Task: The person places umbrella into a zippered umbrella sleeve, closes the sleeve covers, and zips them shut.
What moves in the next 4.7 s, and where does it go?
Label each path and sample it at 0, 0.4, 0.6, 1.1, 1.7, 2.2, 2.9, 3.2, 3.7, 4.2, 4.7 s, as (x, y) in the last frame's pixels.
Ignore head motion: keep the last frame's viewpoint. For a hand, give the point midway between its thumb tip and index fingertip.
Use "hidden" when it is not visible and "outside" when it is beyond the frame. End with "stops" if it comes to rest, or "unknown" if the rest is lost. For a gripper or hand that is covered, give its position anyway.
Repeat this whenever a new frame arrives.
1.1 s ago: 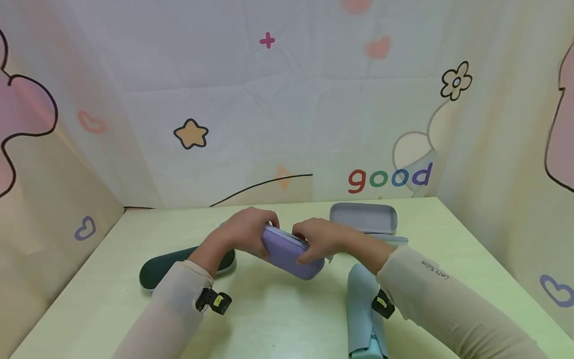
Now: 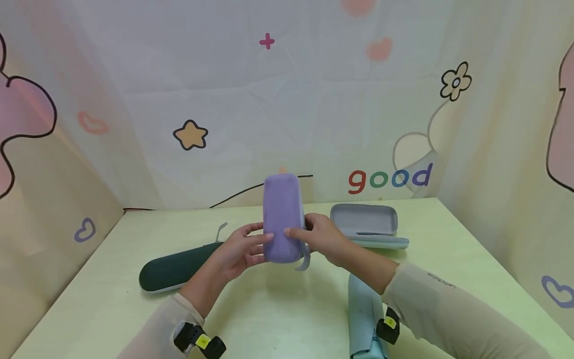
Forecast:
purple zippered umbrella case: (283, 218) (283, 212) (280, 213) (274, 213) (275, 216) (275, 216) (276, 220) (280, 226) (280, 231) (277, 237) (279, 247)
left hand: (274, 226) (277, 228) (275, 228) (270, 227) (271, 230) (271, 228) (270, 232) (272, 237) (265, 234) (259, 236) (258, 240)
right hand: (291, 225) (291, 220) (293, 219) (296, 223) (300, 228) (302, 224) (307, 221) (314, 215) (324, 211) (324, 215) (319, 216)

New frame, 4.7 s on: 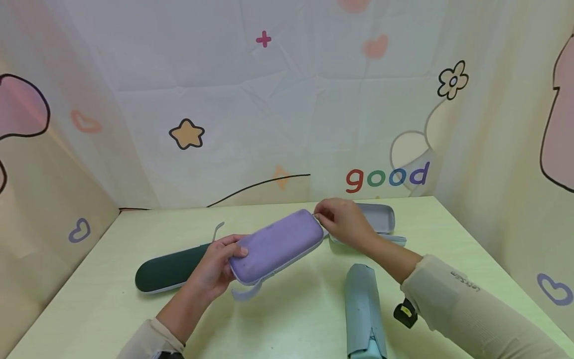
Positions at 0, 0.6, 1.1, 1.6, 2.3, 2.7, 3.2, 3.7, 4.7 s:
purple zippered umbrella case: (276, 246) (270, 225) (259, 224) (258, 221) (261, 224) (265, 228) (276, 235) (282, 246) (275, 233)
left hand: (256, 240) (238, 224) (237, 213) (247, 215) (251, 216) (256, 219) (266, 224) (273, 234) (260, 232)
right hand: (317, 215) (318, 216) (309, 230) (303, 241) (306, 239) (304, 233) (305, 226) (310, 219) (322, 214)

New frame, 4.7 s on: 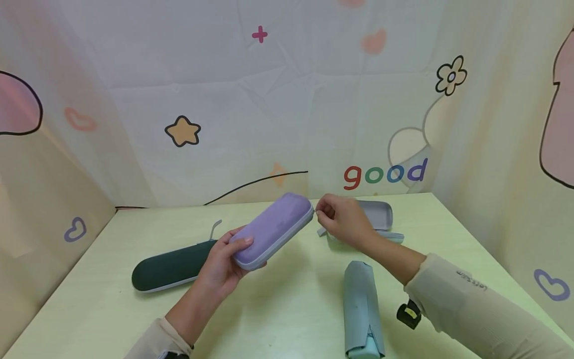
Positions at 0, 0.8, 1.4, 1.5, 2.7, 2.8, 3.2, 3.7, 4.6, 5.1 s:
purple zippered umbrella case: (272, 231) (274, 245) (271, 235) (270, 235) (274, 257) (272, 257) (265, 248) (273, 239) (276, 243) (277, 245)
left hand: (257, 230) (257, 240) (245, 229) (244, 229) (249, 239) (249, 239) (243, 235) (253, 226) (256, 229) (259, 233)
right hand: (319, 212) (318, 214) (321, 216) (321, 217) (318, 235) (320, 237) (334, 240) (348, 242) (360, 271) (363, 286)

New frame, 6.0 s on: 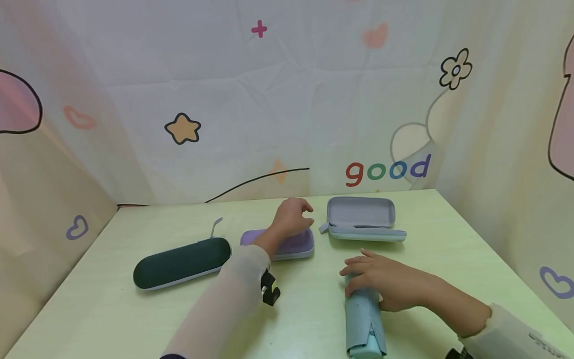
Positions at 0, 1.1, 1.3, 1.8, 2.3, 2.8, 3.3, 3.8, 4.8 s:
light blue zippered umbrella case: (364, 220) (358, 226) (355, 229) (359, 233) (362, 236) (357, 236) (352, 235) (359, 236) (363, 243)
folded light blue umbrella: (363, 312) (366, 289) (366, 278) (370, 246) (365, 251) (361, 253) (359, 252) (366, 251) (366, 251)
left hand: (314, 214) (340, 215) (336, 210) (333, 212) (334, 211) (332, 211) (332, 212) (332, 210) (337, 233)
right hand: (363, 290) (373, 274) (373, 266) (378, 242) (372, 247) (369, 243) (369, 249) (382, 238) (394, 226)

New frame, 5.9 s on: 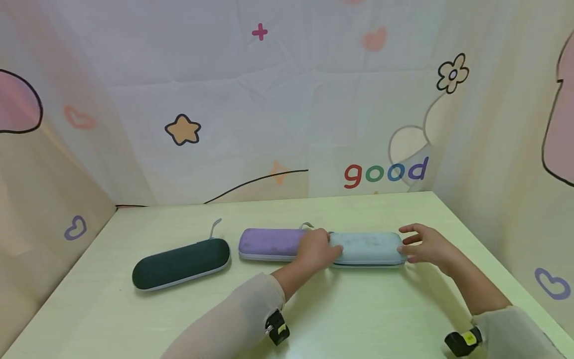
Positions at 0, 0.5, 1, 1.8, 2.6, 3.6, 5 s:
light blue zippered umbrella case: (368, 249) (374, 251) (376, 252) (360, 245) (335, 223) (335, 232) (310, 217)
left hand: (335, 240) (340, 238) (350, 240) (335, 221) (320, 210) (319, 215) (296, 207)
right hand: (395, 237) (401, 239) (407, 244) (378, 241) (351, 229) (350, 211) (349, 226)

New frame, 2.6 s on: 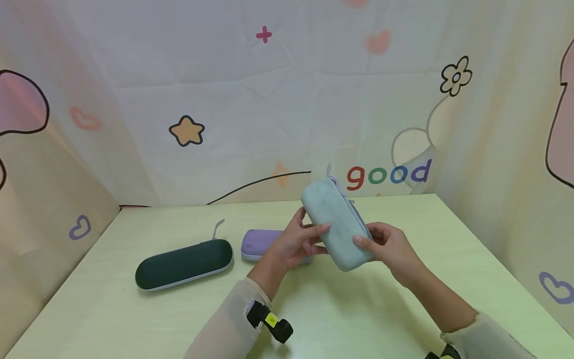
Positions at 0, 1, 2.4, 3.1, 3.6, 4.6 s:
light blue zippered umbrella case: (338, 224) (338, 234) (313, 219) (307, 215) (306, 212) (327, 216)
left hand: (323, 211) (321, 216) (299, 208) (293, 208) (292, 210) (284, 204)
right hand: (354, 230) (353, 213) (352, 227) (350, 232) (344, 238) (372, 220)

